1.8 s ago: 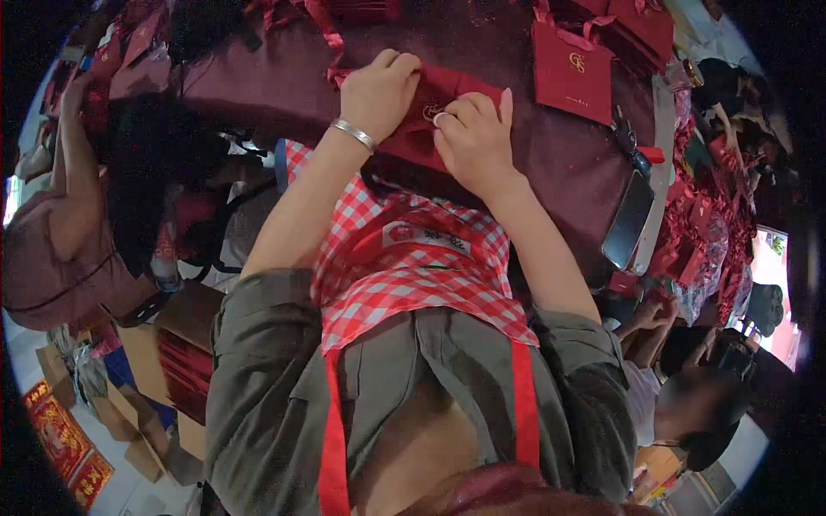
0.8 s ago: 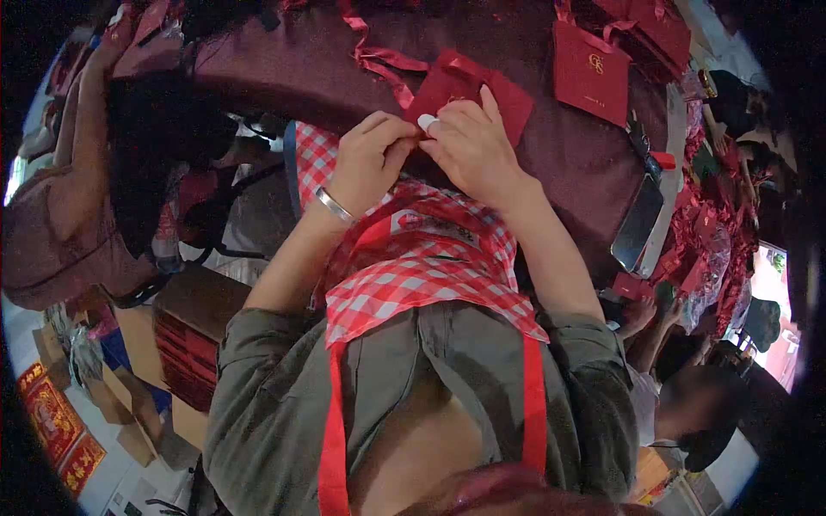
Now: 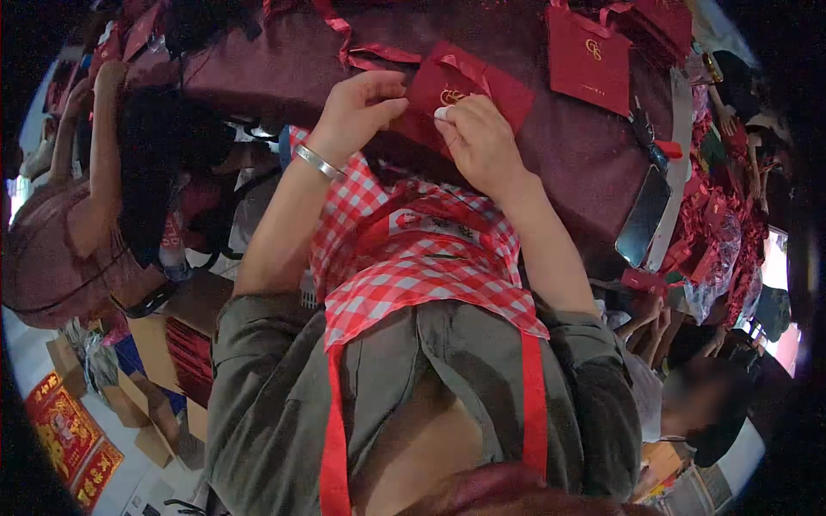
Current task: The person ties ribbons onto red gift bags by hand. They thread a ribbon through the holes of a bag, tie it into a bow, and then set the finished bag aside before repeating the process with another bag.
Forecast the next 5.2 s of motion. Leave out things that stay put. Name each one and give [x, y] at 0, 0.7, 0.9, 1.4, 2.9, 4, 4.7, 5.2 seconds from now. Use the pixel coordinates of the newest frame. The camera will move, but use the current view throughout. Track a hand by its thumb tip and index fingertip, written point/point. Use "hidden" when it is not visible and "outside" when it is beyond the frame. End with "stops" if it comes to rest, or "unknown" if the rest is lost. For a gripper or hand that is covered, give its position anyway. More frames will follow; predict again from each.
red satin ribbon: [462, 68] [452, 78] [453, 78] [452, 78] [436, 73] [443, 74] [447, 69] [447, 66]
left hand: [404, 102]/[403, 78] [398, 132]/[400, 127] [402, 132]/[403, 128] [405, 135]/[409, 129] [415, 135]/[416, 125] [415, 137]/[416, 121] [400, 123]/[414, 109] [399, 124]/[402, 111]
right hand: [442, 124]/[446, 117] [444, 125]/[449, 116] [443, 124]/[447, 116] [435, 133]/[439, 128] [428, 129]/[434, 122] [417, 120]/[430, 114] [434, 124]/[431, 114] [441, 127]/[439, 100]

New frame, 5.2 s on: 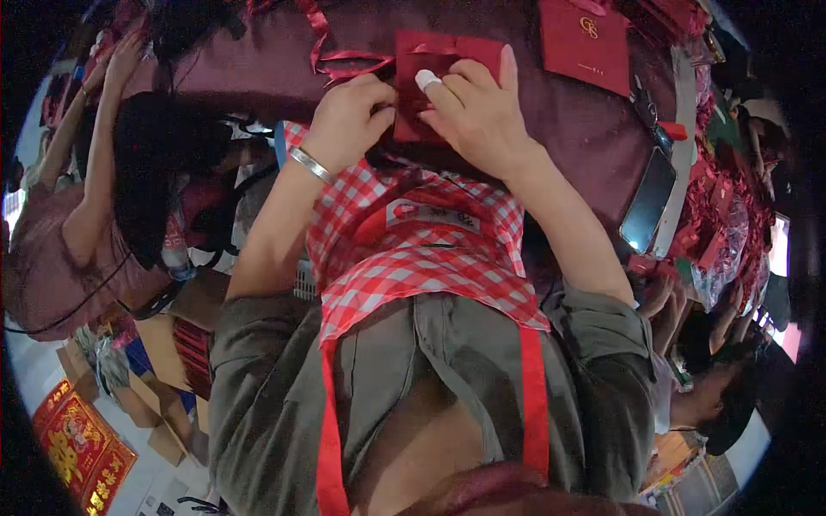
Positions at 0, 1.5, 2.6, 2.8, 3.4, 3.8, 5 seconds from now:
red gift bag with gold logo: [449, 86] [446, 84] [571, 9] [586, 32] stops
red satin ribbon: [432, 50] [372, 81] outside outside outside stops
red satin ribbon: [315, 18] [315, 18] [315, 18] [313, 17] [364, 66] [418, 34] [414, 33]
left hand: [388, 113]/[391, 100] [328, 88]/[325, 83] [299, 75]/[294, 63] [309, 72]/[298, 59] [442, 94]/[443, 85] outside outside
right hand: [431, 113]/[426, 86] [448, 128]/[455, 83] [622, 27]/[651, 25] [616, 48]/[646, 46] [454, 94]/[458, 73] [469, 86]/[472, 81] [468, 84]/[471, 80]

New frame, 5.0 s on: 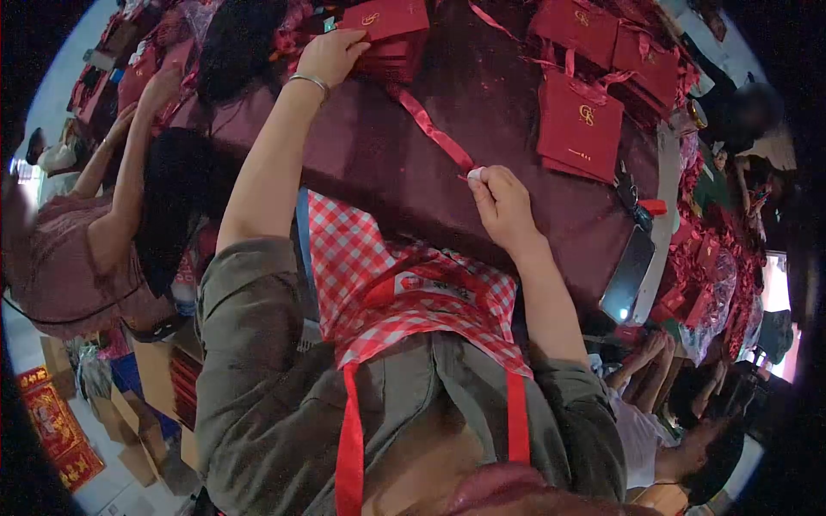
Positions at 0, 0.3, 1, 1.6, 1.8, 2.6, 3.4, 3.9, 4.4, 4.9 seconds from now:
red gift bag with gold logo: [385, 18] [381, 19] [381, 19] [403, 30] [432, 116] [451, 171] stops
red satin ribbon: [432, 130] [432, 131] [433, 131] [433, 129] [498, 195] [510, 190] [441, 146] [420, 120] stops
left hand: [364, 44]/[361, 32] [347, 45]/[345, 41] [362, 37]/[340, 30] [356, 35]/[346, 14] [379, 123]/[369, 131] [424, 147]/[429, 133] [418, 149]/[424, 138] [425, 152]/[425, 136] [421, 151]/[419, 132] [422, 149]/[422, 130]
right hand: [473, 181]/[476, 177] [473, 183]/[474, 178] [472, 185]/[474, 178] [473, 185]/[478, 179] [523, 189]/[527, 189] [458, 196]/[463, 190] [443, 147]/[449, 145] [436, 148]/[440, 137] stops

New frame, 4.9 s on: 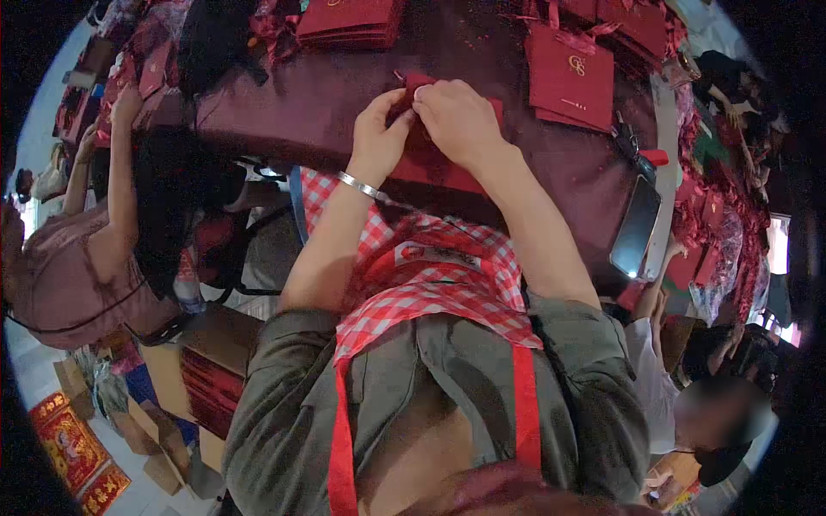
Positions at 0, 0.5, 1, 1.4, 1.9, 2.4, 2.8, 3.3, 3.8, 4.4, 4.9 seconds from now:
red gift bag with gold logo: [445, 134] [423, 122] [422, 124] [424, 125] [421, 127] [431, 121] [429, 124] [430, 118] [430, 125] stops
red satin ribbon: [404, 79] [465, 116] [504, 144] [459, 136] [449, 133] [436, 100] [411, 100] [420, 96] [410, 102] stops
left hand: [410, 110]/[408, 91] [384, 102]/[385, 84] [388, 97]/[383, 87] [388, 93]/[380, 86] [372, 105]/[386, 87] [381, 94]/[387, 81] [327, 83]/[329, 75] [379, 123]/[383, 112] [386, 143]/[383, 130] [386, 157]/[387, 148] [384, 169]/[387, 157]
right hand: [420, 105]/[423, 99] [538, 145]/[539, 126] [594, 213]/[582, 195] [519, 198]/[508, 177] [495, 179]/[491, 163] [406, 145]/[405, 131] [407, 143]/[406, 133] [414, 142]/[407, 131] [416, 135]/[416, 121] stops

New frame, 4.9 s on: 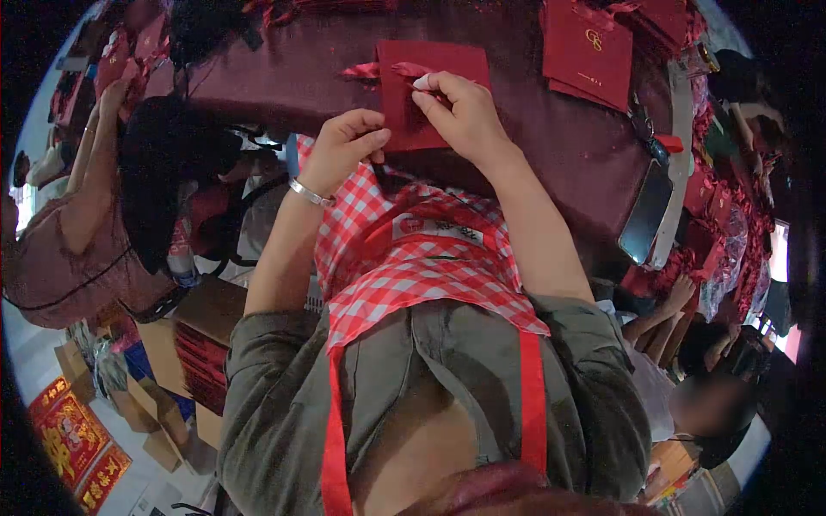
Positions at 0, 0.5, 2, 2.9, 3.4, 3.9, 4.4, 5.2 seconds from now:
red gift bag with gold logo: [434, 95] [436, 95] [445, 86] [446, 87] [447, 86] [446, 84] [446, 84] [461, 88]
red satin ribbon: [412, 70] [419, 71] [426, 59] [426, 61] [425, 62] [425, 59] [428, 62] [441, 63]
left hand: [384, 134]/[388, 122] [385, 133]/[391, 120] [398, 122]/[398, 102] [401, 121]/[400, 103] [403, 122]/[404, 104] [390, 129]/[402, 109] [395, 112]/[396, 104] [415, 120]/[415, 101]
right hand: [417, 98]/[422, 84] [416, 114]/[418, 106] [416, 108]/[429, 105] [419, 118]/[431, 112] [416, 116]/[423, 109] [423, 114]/[427, 108] [436, 118]/[438, 90] [456, 120]/[452, 108]

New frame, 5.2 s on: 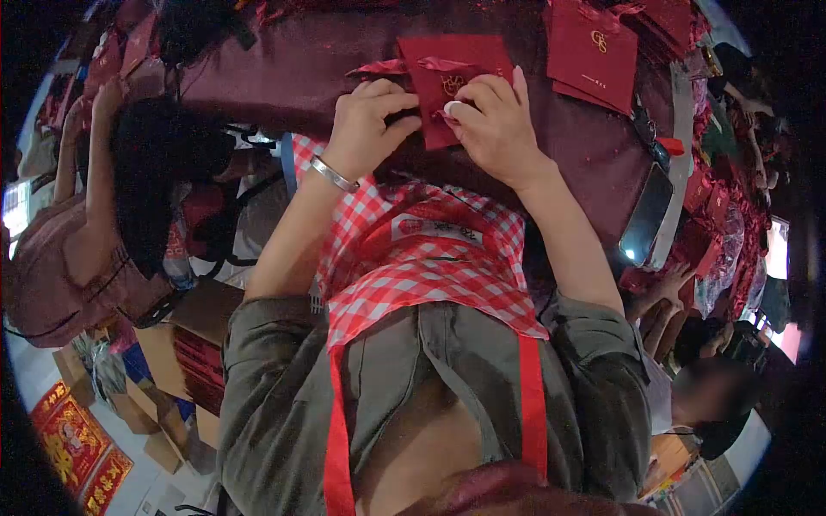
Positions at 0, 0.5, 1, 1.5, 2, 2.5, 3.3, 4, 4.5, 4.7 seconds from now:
red gift bag with gold logo: [462, 89] [442, 84] [425, 83] [421, 84] [420, 83] [427, 82] [427, 81] [425, 81] [419, 108] [426, 156]
red satin ribbon: [441, 63] [426, 62] [407, 64] [401, 66] [395, 68] [386, 67] [383, 68] [352, 87] [338, 110] [322, 155]
left hand: [414, 122]/[414, 102] [393, 118]/[393, 109] [380, 118]/[379, 110] [343, 118]/[342, 114] [314, 104]/[312, 100] [321, 90]/[319, 82] [329, 88]/[320, 83] [297, 99]/[298, 95] [283, 109]/[280, 104] [265, 161]/[263, 154]
right hand: [456, 123]/[453, 110] [448, 131]/[462, 91] [444, 127]/[440, 83] [441, 123]/[423, 91] [441, 122]/[419, 93] [440, 119]/[444, 73] [439, 119]/[446, 81] [437, 116]/[441, 80] [454, 176]/[439, 125] [486, 193]/[484, 152]

